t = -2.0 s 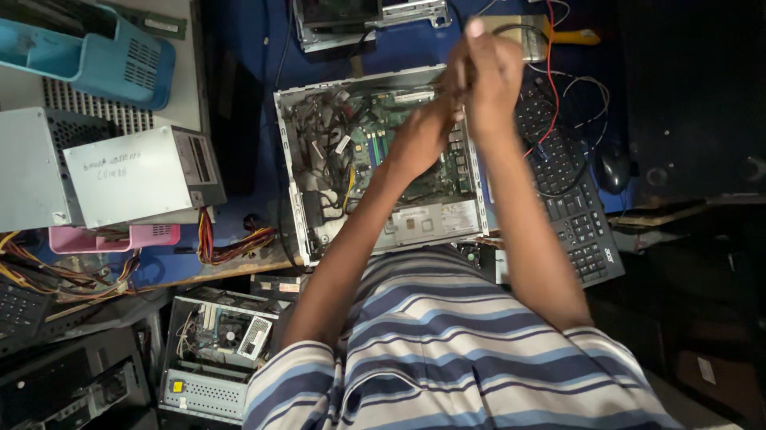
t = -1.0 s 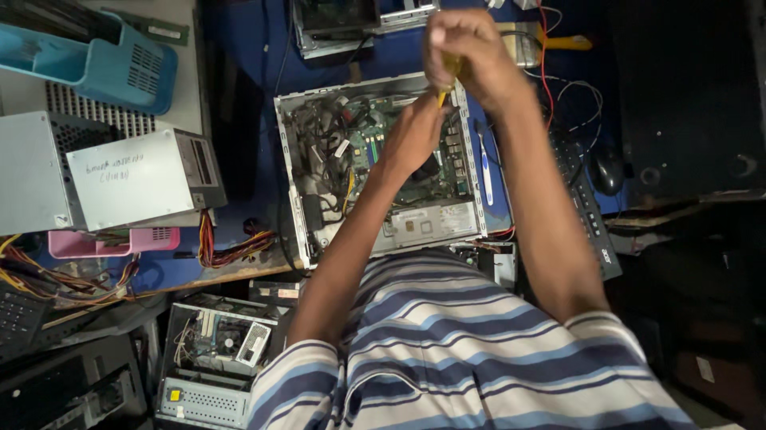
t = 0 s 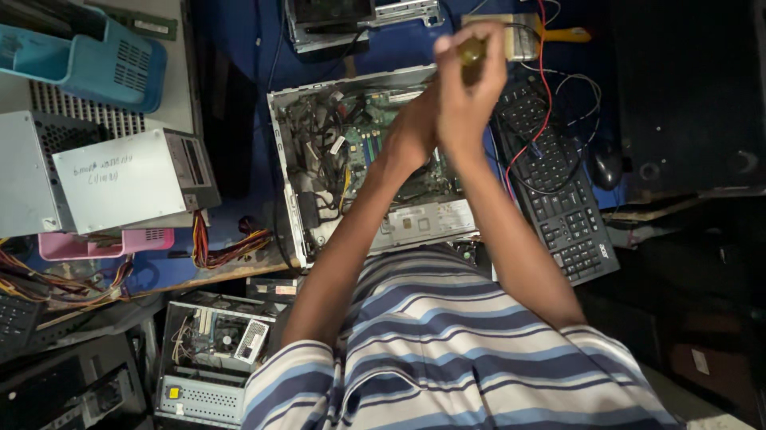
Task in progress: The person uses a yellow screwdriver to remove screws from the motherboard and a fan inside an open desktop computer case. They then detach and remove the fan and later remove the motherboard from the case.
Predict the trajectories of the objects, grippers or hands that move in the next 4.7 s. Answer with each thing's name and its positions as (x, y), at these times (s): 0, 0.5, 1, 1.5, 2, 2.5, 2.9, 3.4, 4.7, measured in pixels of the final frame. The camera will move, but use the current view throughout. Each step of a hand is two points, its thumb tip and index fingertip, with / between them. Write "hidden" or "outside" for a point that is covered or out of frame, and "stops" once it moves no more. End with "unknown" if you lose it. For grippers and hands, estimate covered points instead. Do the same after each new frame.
yellow screwdriver: (463, 72) (454, 84) (454, 95) (458, 100) (453, 105) (460, 90) (455, 103) stops
left hand: (448, 111)/(454, 76) (450, 105)/(452, 86) (445, 111)/(443, 97) (442, 110)/(444, 86) (438, 124)/(438, 102) (445, 111)/(449, 99) (451, 116)/(449, 100) (440, 117)/(450, 95) (440, 111)/(446, 88)
right hand: (447, 37)/(462, 46) (456, 32)/(462, 32) (464, 34)/(480, 70) (463, 36)/(468, 52) (471, 33)/(478, 43) (473, 34)/(478, 47) (468, 48)/(476, 65) (461, 35)/(458, 41) (456, 23)/(460, 53)

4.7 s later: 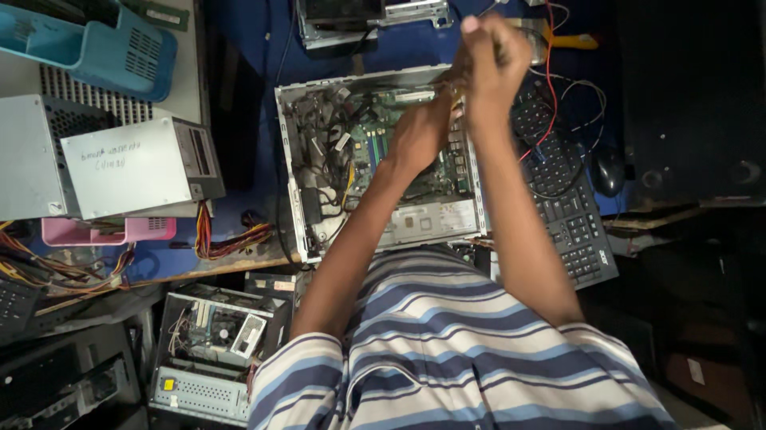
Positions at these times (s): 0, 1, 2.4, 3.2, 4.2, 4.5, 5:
yellow screwdriver: (460, 100) (454, 85) (459, 96) stops
left hand: (445, 114)/(451, 91) (443, 110)/(444, 87) (444, 127)/(454, 107) (440, 124)/(449, 101) (444, 121)/(448, 107) (440, 122)/(446, 102) (450, 112)/(458, 94)
right hand: (465, 27)/(468, 57) (466, 20)/(464, 35) (464, 36)/(474, 42) (462, 30)/(475, 61) (464, 44)/(464, 49) (439, 70)/(488, 28) (467, 72)/(462, 51)

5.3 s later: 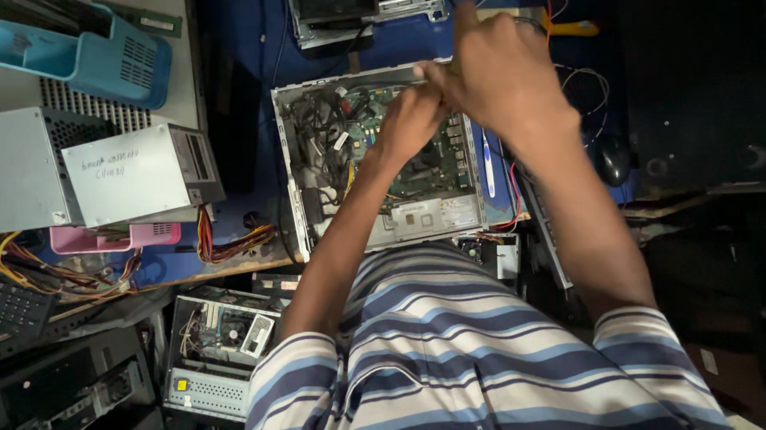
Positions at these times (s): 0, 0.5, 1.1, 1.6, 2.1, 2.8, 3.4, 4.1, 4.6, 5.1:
yellow screwdriver: (450, 86) (456, 87) (458, 92) (452, 94) (455, 96) (593, 26) (597, 106) (464, 65) (408, 96) (400, 96)
left hand: (447, 104)/(441, 100) (454, 107)/(452, 86) (452, 134)/(430, 105) (422, 184)/(411, 136) (423, 185)/(413, 141) (423, 186)/(412, 140) (427, 184)/(416, 141) (410, 119)/(390, 81) (404, 127)/(396, 121) (401, 130)/(395, 118)
right hand: (432, 74)/(467, 3) (469, 70)/(458, 39) (462, 74)/(464, 33) (447, 56)/(464, 17) (449, 68)/(478, 24) (677, 53)/(693, 27) (653, 127)/(666, 121) (501, 51)/(533, 8) (409, 83)/(409, 38) (394, 85)/(394, 41)

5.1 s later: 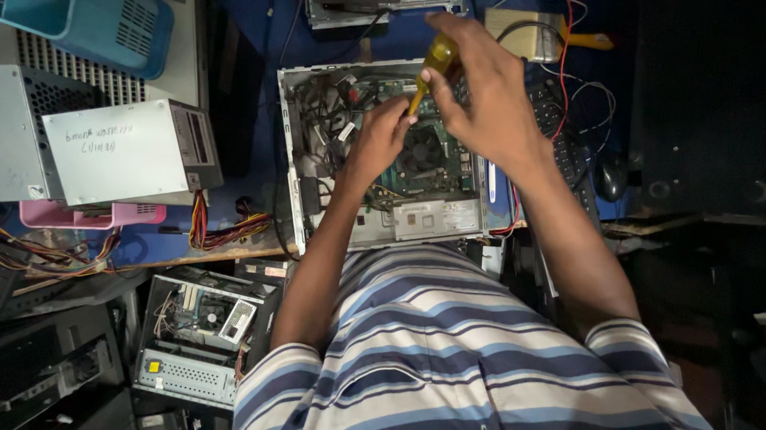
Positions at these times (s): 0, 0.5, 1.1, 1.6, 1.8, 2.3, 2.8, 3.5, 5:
yellow screwdriver: (425, 82) (419, 100) (412, 97) (407, 94) (409, 93) (416, 91) stops
right hand: (426, 71)/(435, 23) (390, 46)/(411, 80) (390, 47)/(407, 84) (379, 77)/(395, 51) (374, 30)/(384, 56) (382, 58)/(397, 58) (407, 9)/(408, 21) (407, 43)/(415, 35) (415, 51)/(428, 35)

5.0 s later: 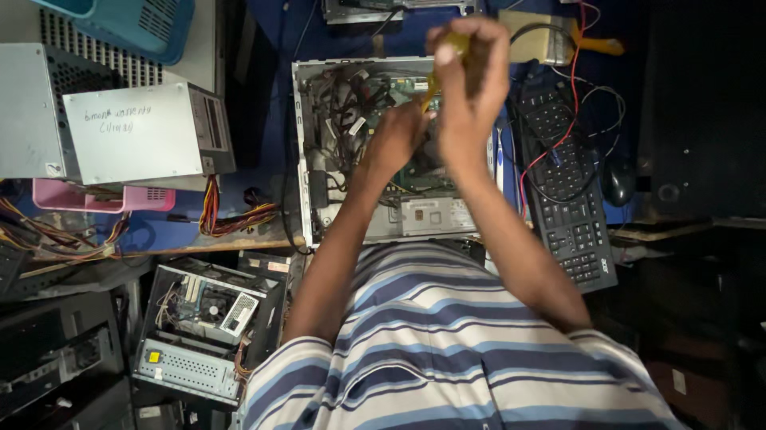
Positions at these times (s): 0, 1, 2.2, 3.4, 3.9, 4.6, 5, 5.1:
yellow screwdriver: (432, 88) (430, 104) (438, 102) (614, 84) (551, 135) (509, 169) (510, 176) (510, 176)
left hand: (426, 117)/(425, 108) (429, 121)/(419, 120) (402, 166)/(393, 144) (393, 193)/(399, 177) (394, 201)/(399, 186) (405, 178)/(410, 155) (436, 178)/(441, 126) (439, 180)/(444, 127)
right hand: (439, 50)/(452, 34) (414, 91)/(442, 90) (431, 29)/(445, 67) outside/(731, 60) (583, 158)/(582, 162) (507, 185)/(509, 181) (484, 187)/(494, 172) (488, 189)/(497, 173)

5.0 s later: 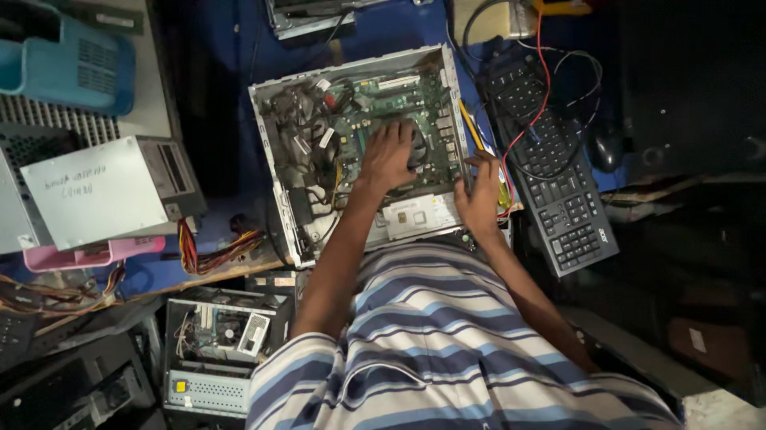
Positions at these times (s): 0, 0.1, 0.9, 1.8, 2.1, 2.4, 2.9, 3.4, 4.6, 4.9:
black CPU cooling fan with heatsink: (405, 146) (404, 146) (397, 142) (378, 177) (398, 196) (389, 193) (422, 188) (434, 0) outside outside
left hand: (413, 174)/(410, 121) (416, 175)/(413, 121) (407, 167)/(379, 114) (379, 189)/(364, 157) (411, 224)/(391, 159) (408, 221)/(388, 156) (422, 226)/(427, 159) (300, 211)/(262, 189) (303, 212)/(262, 194) (306, 212)/(267, 195)
right hand: (460, 177)/(468, 160) (465, 178)/(471, 161) (453, 170)/(455, 163) (439, 190)/(443, 178) (463, 171)/(455, 172) (528, 140)/(524, 131) (443, 188)/(441, 164) (458, 5)/(464, 5) outside outside

